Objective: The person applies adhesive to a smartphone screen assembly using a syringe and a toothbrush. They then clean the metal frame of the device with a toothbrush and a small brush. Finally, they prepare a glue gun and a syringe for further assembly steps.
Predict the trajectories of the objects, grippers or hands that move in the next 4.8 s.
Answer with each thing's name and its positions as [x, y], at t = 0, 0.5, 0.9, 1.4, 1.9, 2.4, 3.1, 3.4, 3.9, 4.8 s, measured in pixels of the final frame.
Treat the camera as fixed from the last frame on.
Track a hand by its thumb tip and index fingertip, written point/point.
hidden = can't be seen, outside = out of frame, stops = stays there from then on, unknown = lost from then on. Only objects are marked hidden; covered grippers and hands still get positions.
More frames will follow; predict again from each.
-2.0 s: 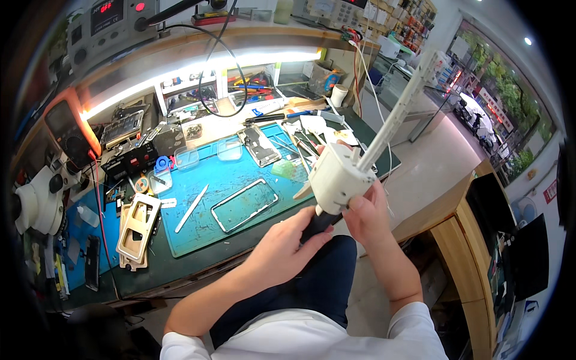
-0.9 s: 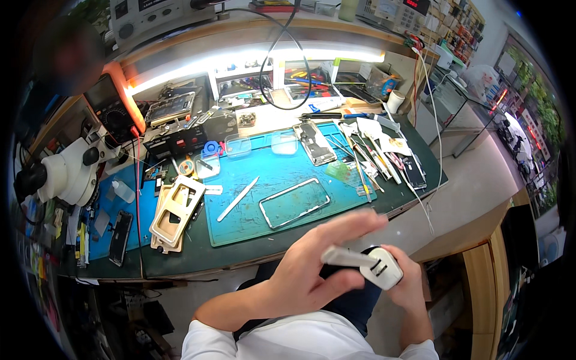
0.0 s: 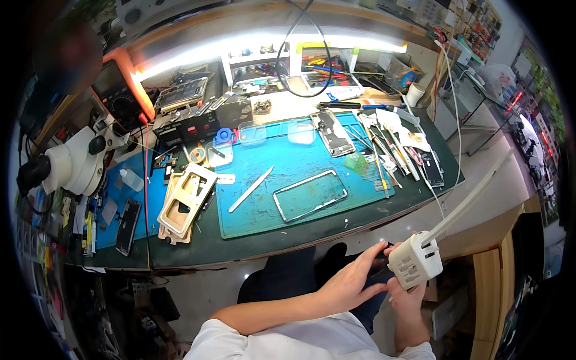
white glue gun with black syringe: [415, 260] [429, 276] [455, 274] [461, 276] [475, 270] [476, 229] [483, 209] [486, 210] [484, 205] [485, 205]
dark blue nozzle tip: hidden hidden [384, 280] [385, 309] [322, 250] hidden hidden hidden hidden hidden
left hand: [386, 287]/[388, 245] [380, 314]/[382, 319] [380, 285]/[382, 274] [382, 315]/[376, 321] [313, 255]/[321, 252] [230, 138]/[225, 137] [282, 139]/[279, 137] [317, 92]/[321, 87] [323, 93]/[323, 90] [316, 97]/[322, 96]
right hand: [386, 285]/[409, 240] [408, 314]/[385, 286] [412, 277]/[439, 238] [421, 300]/[438, 269] [443, 284]/[460, 257] [441, 238]/[453, 214] [463, 219]/[462, 193] [471, 226]/[465, 193] [471, 214]/[463, 192] [471, 214]/[463, 191]

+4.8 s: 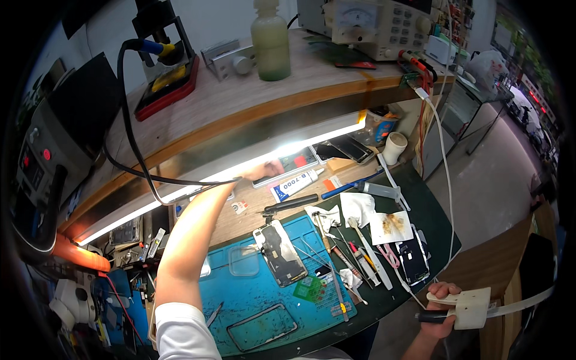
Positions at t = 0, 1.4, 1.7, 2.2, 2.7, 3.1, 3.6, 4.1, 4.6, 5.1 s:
white glue gun with black syringe: [472, 309] [475, 309] [474, 309] [476, 314] [475, 333] outside outside outside outside outside
bright blue nozzle tip: hidden hidden hidden hidden hidden [314, 337] outside outside outside outside
left hand: [272, 175]/[280, 171] [271, 155]/[269, 154] [269, 167]/[270, 166] [258, 150]/[255, 144] [281, 272]/[283, 266] [314, 342]/[313, 336] outside outside outside outside
right hand: [450, 324]/[450, 288] [457, 321]/[455, 288] [455, 323]/[454, 289] [455, 329]/[457, 292] [444, 331]/[466, 296] outside/[456, 350] outside outside outside outside

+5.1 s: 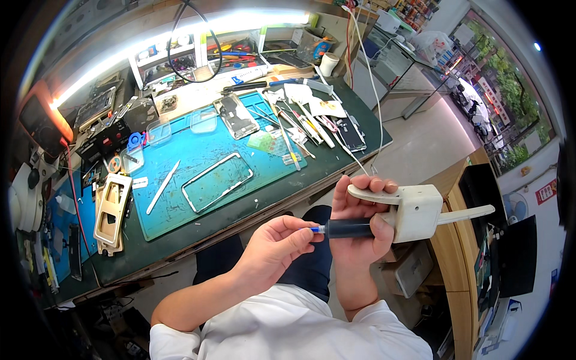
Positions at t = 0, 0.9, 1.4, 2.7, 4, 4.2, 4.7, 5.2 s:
white glue gun with black syringe: [417, 213] [398, 238] [384, 209] [164, 326] [170, 331] stops
bright blue nozzle tip: [316, 229] [316, 262] hidden [170, 261] stops
razor blade: [140, 183] [140, 183] [140, 183] hidden [155, 253] stops
left hand: [304, 231]/[308, 226] [309, 270]/[310, 265] [294, 245]/[286, 210] [164, 328]/[165, 309] stops
right hand: [374, 228]/[390, 185] [352, 264]/[366, 235] [349, 219]/[349, 186] [152, 216]/[153, 207] [167, 254]/[165, 251] unknown

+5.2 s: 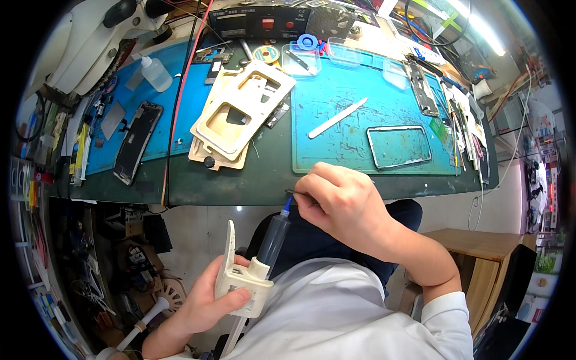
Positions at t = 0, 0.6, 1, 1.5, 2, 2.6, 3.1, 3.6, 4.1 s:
white glue gun with black syringe: [245, 289] [222, 276] [225, 273] [402, 166] [523, 196] [522, 175] [514, 151] [517, 155] [517, 158]
bright blue nozzle tip: [288, 205] [269, 235] [270, 234] hidden hidden [467, 179] [461, 152] [461, 148] [467, 139]
razor blade: [294, 193] [327, 210] [306, 89] [306, 96] stops
left hand: [246, 293]/[246, 265] [233, 284]/[216, 259] [235, 282]/[217, 257] [380, 145]/[407, 135] [531, 183]/[496, 224] outside [432, 259]/[435, 238] [366, 181]/[384, 148] [368, 189]/[374, 132]
right hand: [301, 199]/[308, 194] [325, 216]/[324, 209] [311, 102]/[313, 90] [429, 159]/[474, 127] [498, 211]/[502, 169] [511, 165]/[510, 153] [499, 146]/[498, 132] [483, 166]/[499, 126] [485, 162]/[493, 116]

